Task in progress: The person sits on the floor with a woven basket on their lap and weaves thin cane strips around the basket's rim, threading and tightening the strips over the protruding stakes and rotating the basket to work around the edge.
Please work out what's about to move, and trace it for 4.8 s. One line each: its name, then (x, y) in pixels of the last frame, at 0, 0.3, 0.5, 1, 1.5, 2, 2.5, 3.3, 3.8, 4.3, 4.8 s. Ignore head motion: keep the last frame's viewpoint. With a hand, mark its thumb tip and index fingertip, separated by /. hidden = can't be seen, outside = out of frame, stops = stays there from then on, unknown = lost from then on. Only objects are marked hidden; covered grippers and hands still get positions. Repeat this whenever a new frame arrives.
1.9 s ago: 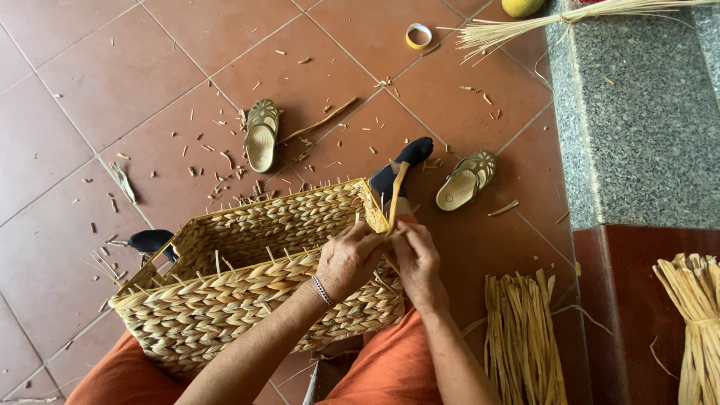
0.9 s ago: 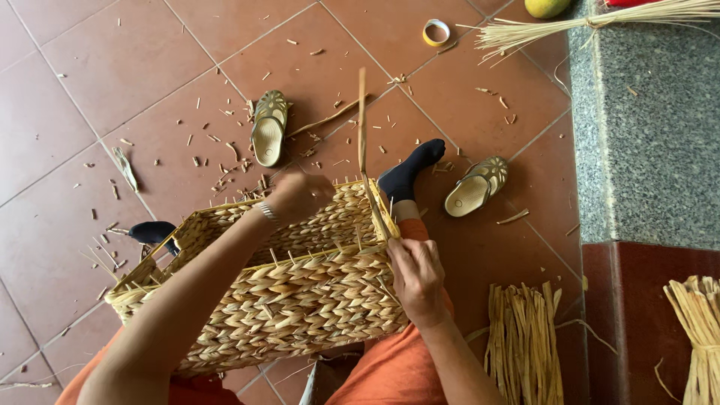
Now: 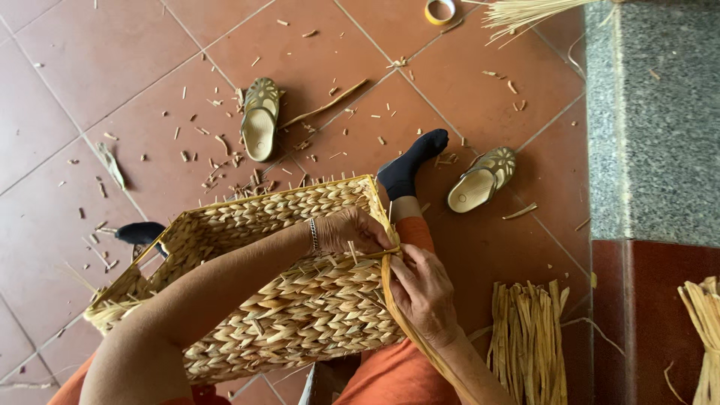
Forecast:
woven rectangular basket: (250, 279) (250, 278) (250, 279) (252, 279) (256, 281) (253, 287) (259, 290) (275, 289) (270, 301) (341, 324) (288, 346)
flat dried weaving strip: (407, 328) (369, 326) (389, 328) (379, 319) (443, 326) (403, 278) (352, 208) (327, 230) (327, 230) (327, 230) (263, 286)
left hand: (380, 251)/(390, 247) (382, 250)/(388, 248) (381, 244)/(384, 243) (377, 249)/(382, 243) (371, 228)/(379, 221) (357, 200)/(362, 203) (322, 137)/(320, 171) (224, 272)/(213, 277) (178, 255)/(180, 264) (195, 243)/(189, 242) (189, 356)/(200, 347)
right hand: (388, 277)/(392, 254) (380, 279)/(394, 254) (381, 276)/(392, 254) (380, 278)/(385, 259) (397, 266)/(402, 258) (383, 268)/(404, 245) (384, 269)/(401, 250) (416, 285)/(410, 258) (398, 331)/(414, 276) outside outside

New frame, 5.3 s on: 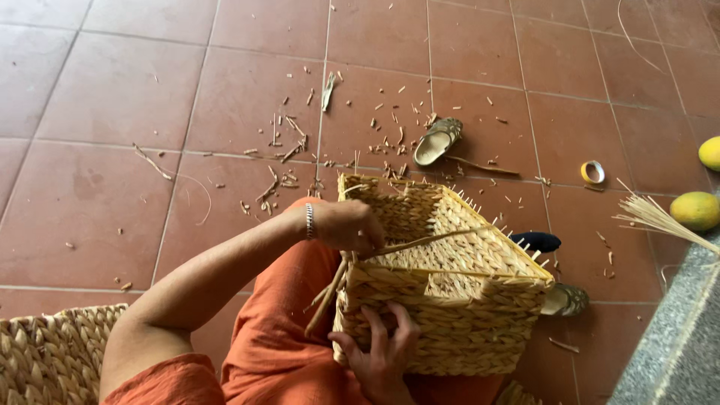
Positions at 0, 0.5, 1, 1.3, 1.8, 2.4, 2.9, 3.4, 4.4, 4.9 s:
woven rectangular basket: (436, 276) (431, 275) (429, 272) (428, 273) (428, 275) (428, 273) (417, 268) (422, 268) (418, 272) (427, 273)
flat dried weaving strip: (425, 241) (446, 253) (444, 248) (445, 247) (450, 259) (383, 270) (374, 275) (382, 288) (384, 322) (380, 324)
left hand: (369, 254)/(377, 257) (375, 254)/(385, 251) (374, 254)/(378, 250) (371, 260)/(375, 259) (374, 277)/(366, 267) (359, 278)/(360, 270) (337, 277)/(345, 255) (350, 276)/(352, 252) (339, 290)/(356, 271) (366, 279)/(376, 264)
right hand: (331, 333)/(368, 309) (337, 327)/(372, 302) (368, 292)/(383, 266) (364, 289)/(378, 267) (363, 285)/(377, 277) (375, 289)/(394, 268) (360, 292)/(371, 293) (371, 301)/(390, 320) (402, 374)/(420, 385) (398, 292)/(404, 270)

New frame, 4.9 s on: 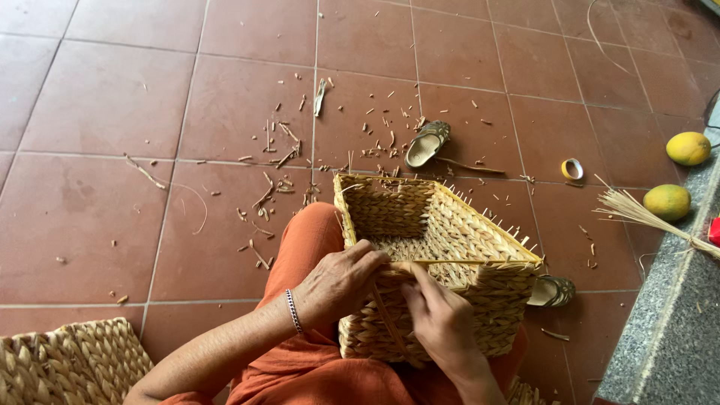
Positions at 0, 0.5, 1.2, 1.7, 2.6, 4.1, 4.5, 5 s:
flat dried weaving strip: (388, 321) (389, 324) (394, 335) (392, 330) (515, 307) (418, 277) (505, 334) (484, 335)
left hand: (376, 277)/(385, 262) (382, 280)/(390, 268) (376, 288)/(384, 272) (385, 255)/(394, 247) (385, 264)/(401, 254) (403, 255)/(394, 252) (401, 287)/(417, 278) (408, 276)/(413, 267)
right hand: (405, 288)/(410, 267) (391, 288)/(393, 279) (399, 267)/(418, 271) (404, 277)/(422, 280) (428, 270)/(441, 271) (424, 286)/(435, 299) (431, 285)/(442, 295) (413, 314)/(425, 315)

